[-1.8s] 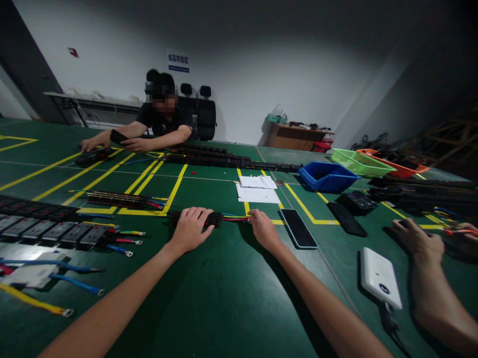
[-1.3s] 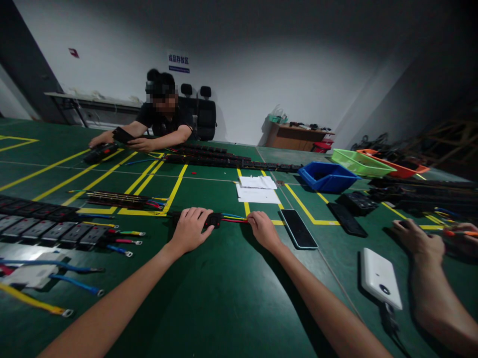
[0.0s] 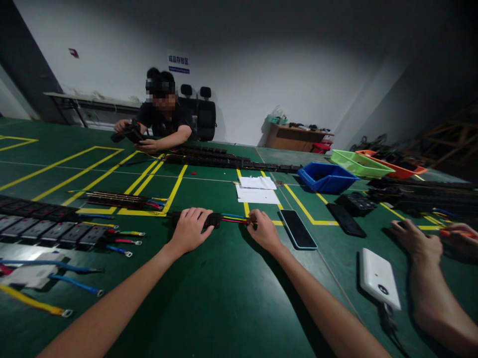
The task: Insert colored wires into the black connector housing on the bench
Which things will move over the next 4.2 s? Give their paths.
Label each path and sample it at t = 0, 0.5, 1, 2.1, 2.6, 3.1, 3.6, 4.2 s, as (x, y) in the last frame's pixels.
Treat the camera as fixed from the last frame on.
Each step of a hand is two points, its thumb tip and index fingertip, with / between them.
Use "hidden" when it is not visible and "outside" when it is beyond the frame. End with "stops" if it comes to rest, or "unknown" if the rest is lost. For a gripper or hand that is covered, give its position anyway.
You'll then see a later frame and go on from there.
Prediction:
right hand: (253, 224)/(248, 219) (251, 223)/(248, 223) (250, 223)/(247, 220) (252, 223)/(249, 221) (253, 218)/(249, 219) (252, 216)/(249, 217) (251, 215)/(248, 213) (251, 219)/(246, 219)

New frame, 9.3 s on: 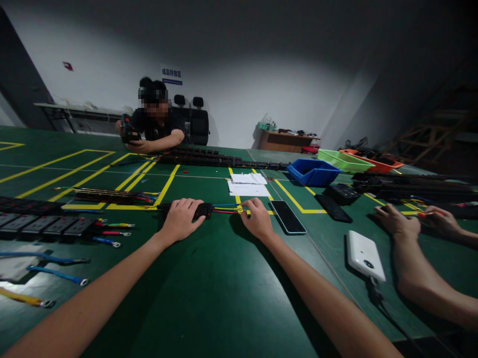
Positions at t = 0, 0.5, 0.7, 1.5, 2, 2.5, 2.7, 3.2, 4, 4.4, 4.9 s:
right hand: (244, 210)/(241, 206) (243, 212)/(242, 211) (243, 212)/(241, 209) (242, 213)/(240, 209) (243, 212)/(241, 210) (243, 212)/(241, 211) (243, 212)/(241, 210) (244, 212)/(241, 211) (245, 213)/(244, 216) (245, 213)/(241, 214) (245, 214)/(239, 209)

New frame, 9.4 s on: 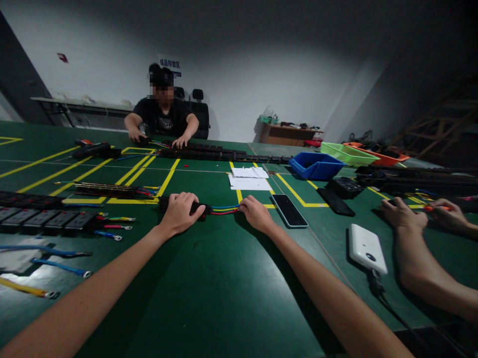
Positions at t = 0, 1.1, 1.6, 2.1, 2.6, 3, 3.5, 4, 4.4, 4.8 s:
left hand: (204, 206)/(198, 206) (208, 213)/(204, 196) stops
right hand: (241, 206)/(240, 208) (242, 204)/(242, 208) (242, 201)/(242, 207) (242, 200)/(241, 205) (243, 199)/(244, 205) (243, 199)/(246, 205) (246, 197)/(246, 204) (242, 200)/(243, 205) stops

